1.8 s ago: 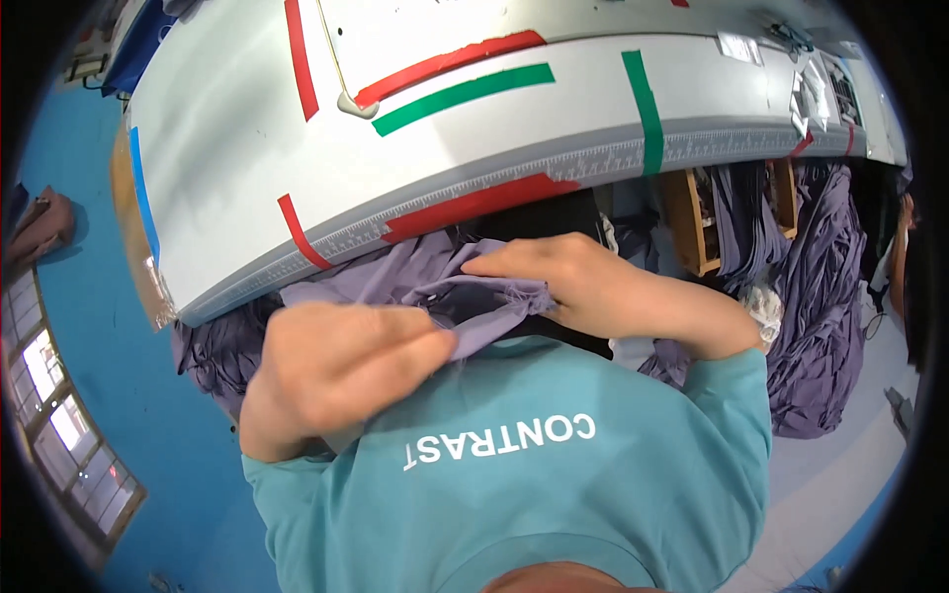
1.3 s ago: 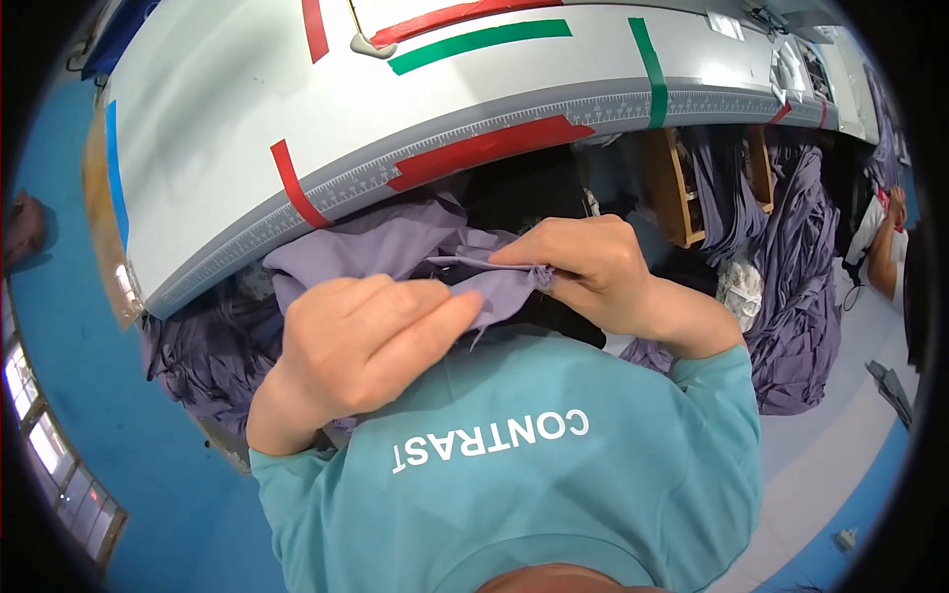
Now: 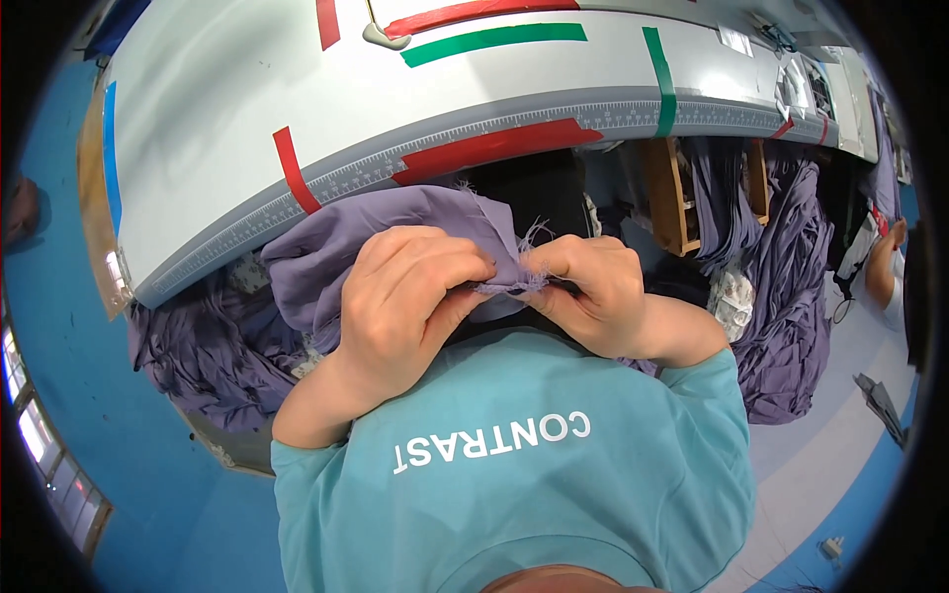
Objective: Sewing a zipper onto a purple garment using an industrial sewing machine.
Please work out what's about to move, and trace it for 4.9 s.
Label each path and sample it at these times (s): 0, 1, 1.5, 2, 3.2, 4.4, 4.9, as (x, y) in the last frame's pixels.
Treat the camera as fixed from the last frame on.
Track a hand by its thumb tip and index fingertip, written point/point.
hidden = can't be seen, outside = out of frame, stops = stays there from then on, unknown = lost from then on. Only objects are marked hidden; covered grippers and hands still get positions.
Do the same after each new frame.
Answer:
purple garment: (378, 245) (198, 434) (360, 192) (401, 133) (394, 103) (373, 102) (302, 154)
right hand: (505, 293)/(515, 270) (340, 317)/(313, 312) (462, 292)/(485, 285) (497, 20)/outside (499, 10)/outside outside (326, 286)/(315, 245)

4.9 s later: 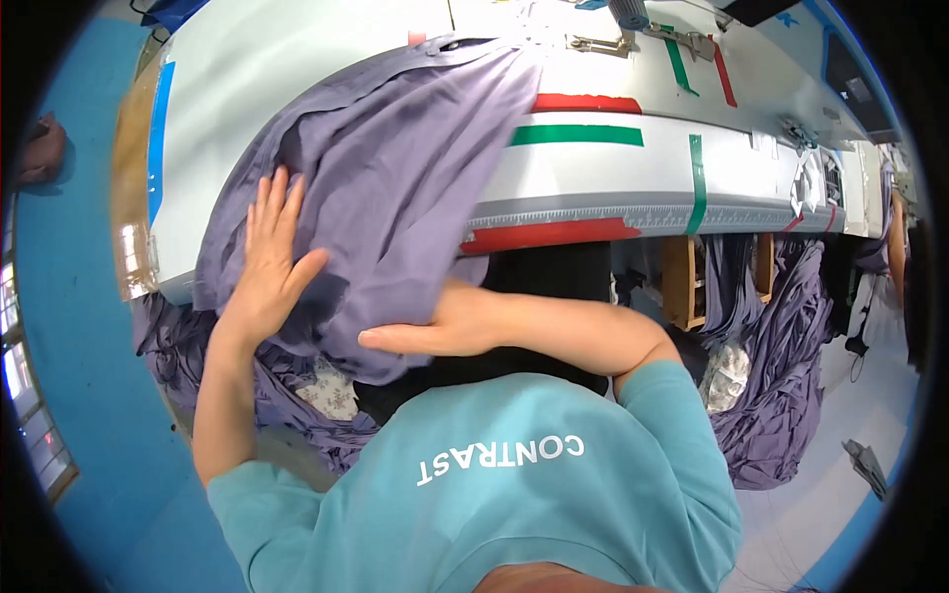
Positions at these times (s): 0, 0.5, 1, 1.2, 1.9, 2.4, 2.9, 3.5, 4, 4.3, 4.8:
purple garment: (371, 200) (384, 220) (398, 208) (407, 231) (409, 203) (422, 167) (404, 149) (375, 114) (372, 100) (443, 146) (420, 136)
small white care label: hidden hidden hidden hidden hidden hidden hidden hidden hidden (750, 221) (723, 169)
left hand: (299, 251)/(278, 183) (295, 161)/(267, 107) (439, 268)/(421, 250) (312, 279)/(296, 276) (535, 358)/(524, 353) (487, 80)/(504, 40) (484, 54)/(493, 23) (487, 29)/(494, 6) (511, 116)/(516, 55) (503, 183)/(524, 99) (535, 245)/(586, 180)
right hand: (392, 335)/(375, 291) (471, 398)/(456, 354) (492, 385)/(484, 375) (502, 386)/(512, 386) (561, 306)/(550, 287) (546, 312)/(529, 299) (549, 299)/(530, 289) (551, 273)/(530, 264) (528, 270)/(509, 259) (711, 196)/(719, 176) (724, 154)/(727, 146)

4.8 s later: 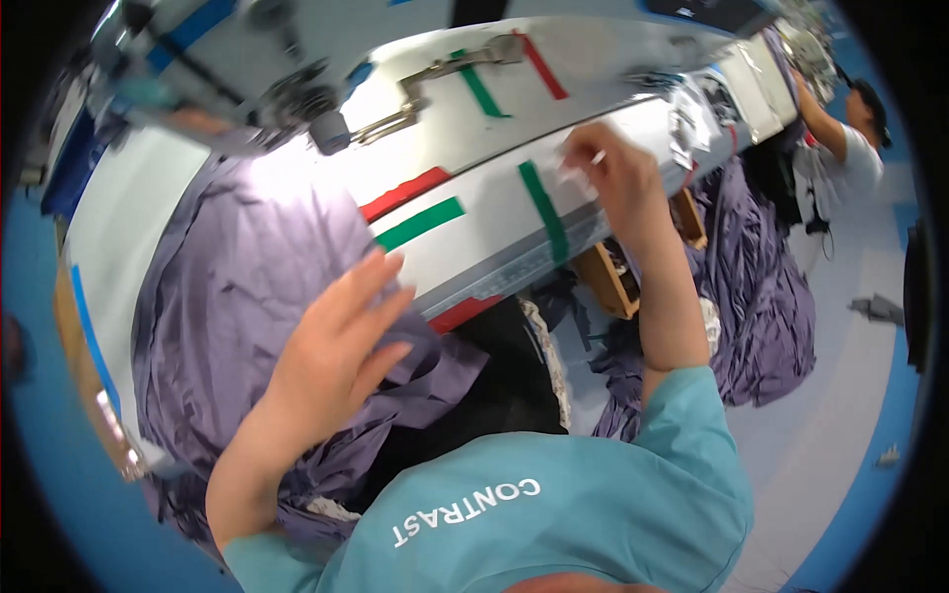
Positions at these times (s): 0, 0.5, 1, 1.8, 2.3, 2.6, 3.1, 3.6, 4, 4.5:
purple garment: (259, 319) (259, 319) (259, 319) (256, 303) (259, 303) (258, 301) (294, 344) (283, 497) (281, 485) (271, 469)
small white care label: (574, 175) (333, 207) (336, 190) (321, 176) (323, 168) (320, 169) hidden hidden hidden hidden
left hand: (401, 357)/(415, 282) (323, 195)/(314, 195) (324, 188)/(309, 209) (314, 191)/(303, 189) (310, 222)/(314, 183) (303, 211)/(306, 177) (283, 416)/(275, 398) outside (269, 580)/(238, 581) outside/(238, 585)
right hand: (569, 158)/(568, 148) (345, 213)/(354, 199) (351, 197)/(361, 170) (381, 193)/(339, 178) (398, 196)/(362, 180) (402, 191)/(369, 177) (497, 392)/(489, 369) (354, 463)/(336, 437) (388, 549)/(383, 521) (292, 490)/(262, 486)

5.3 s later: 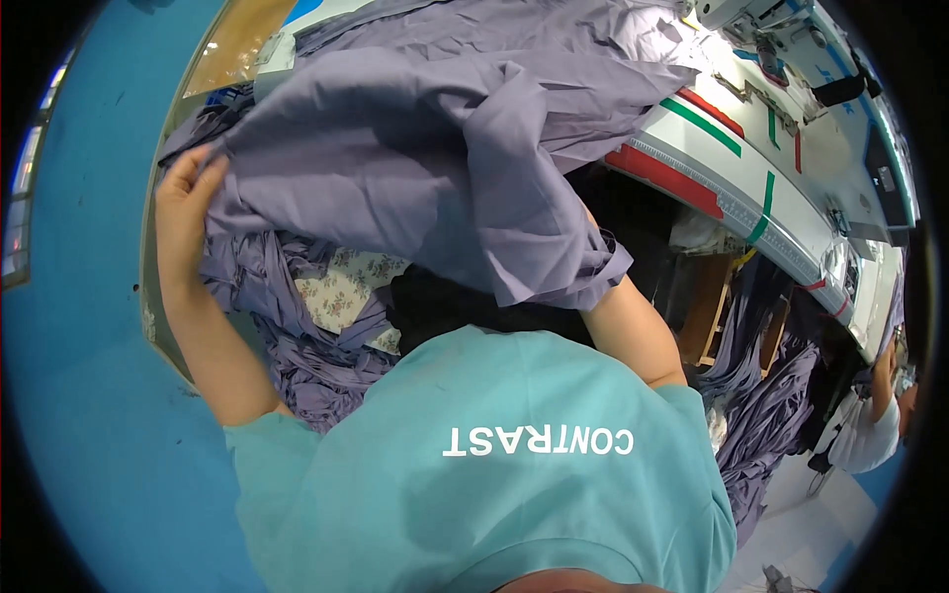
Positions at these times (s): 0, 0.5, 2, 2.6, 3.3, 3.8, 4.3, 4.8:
purple garment: (445, 148) (384, 130) (492, 192) (553, 181) (615, 102) (630, 71) (605, 88) (547, 128)
left hand: (217, 165)/(218, 152) (195, 369)/(149, 314) (223, 471)/(210, 452) (620, 87)/(632, 82) outside outside outside (522, 47)/(534, 5)
right hand: (543, 162)/(500, 157) (326, 133)/(311, 125) (574, 215)/(577, 212) (599, 311)/(604, 302) (627, 280)/(630, 270) (652, 229)/(653, 206) (655, 210)/(657, 193) (573, 331)/(575, 317)

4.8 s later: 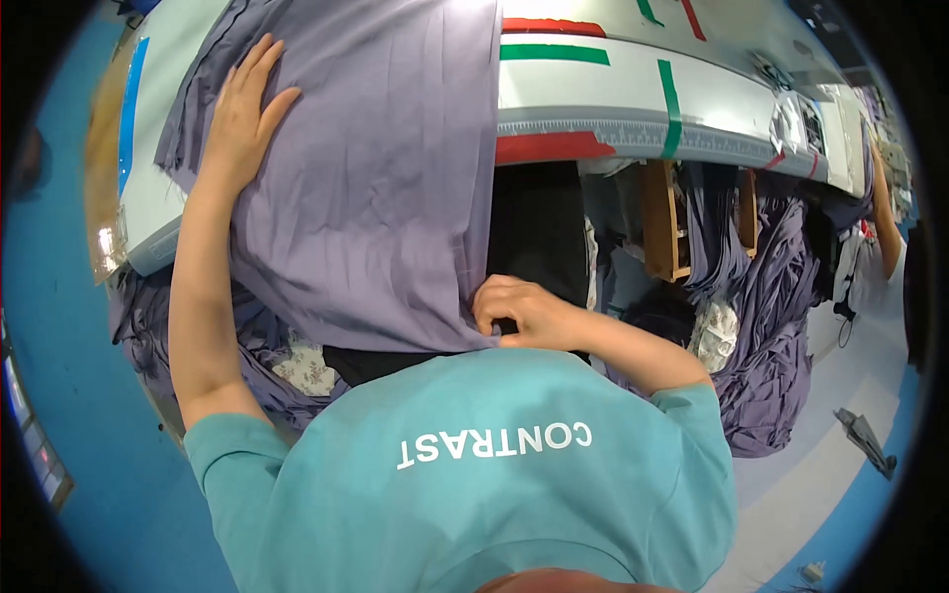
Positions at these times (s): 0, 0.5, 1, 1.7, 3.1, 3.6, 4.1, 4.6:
purple garment: (356, 170) (355, 170) (351, 160) (369, 155) (403, 34) (393, 17) (365, 12) outside
left hand: (296, 94)/(282, 42) (464, 302)/(434, 298) (426, 337)/(385, 350) (500, 318)/(488, 323) outside outside outside (402, 93)/(388, 6)
right hand: (498, 341)/(491, 330) (489, 374)/(485, 361) (482, 335)/(472, 321) (493, 339)/(500, 336) (513, 239)/(494, 228) (518, 174)/(490, 161) (492, 124)/(476, 124) (505, 116)/(483, 96)

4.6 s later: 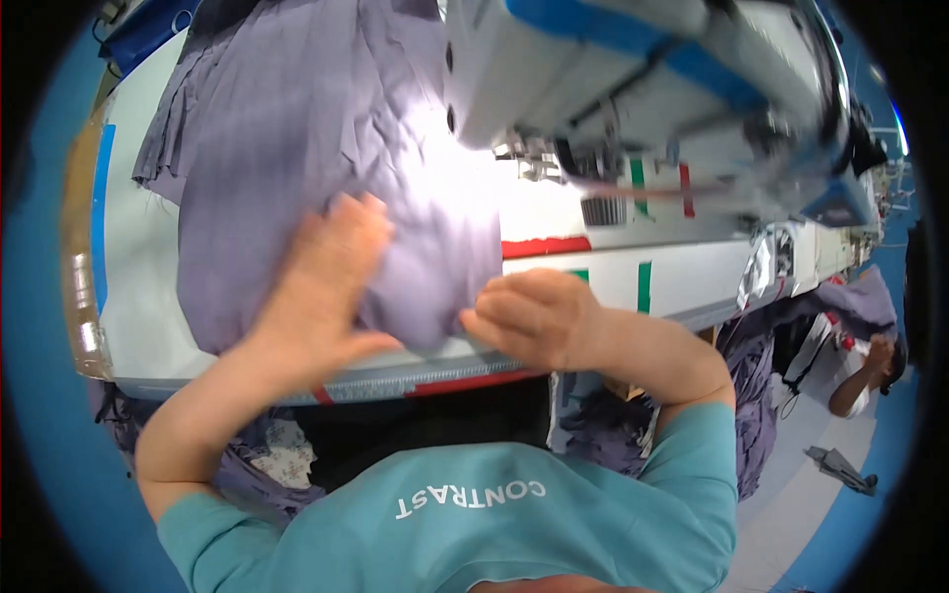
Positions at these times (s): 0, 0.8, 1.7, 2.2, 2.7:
purple garment: (311, 156) (312, 144) (304, 107) (305, 102) (290, 98)
left hand: (397, 302)/(380, 181) (473, 355)/(496, 253) (443, 286)/(466, 197) (437, 252)/(441, 188) (384, 194)/(396, 152)
right hand: (496, 326)/(478, 317) (510, 291)/(499, 282) (532, 207)/(520, 187) (569, 142)/(563, 122) (542, 196)/(534, 179)

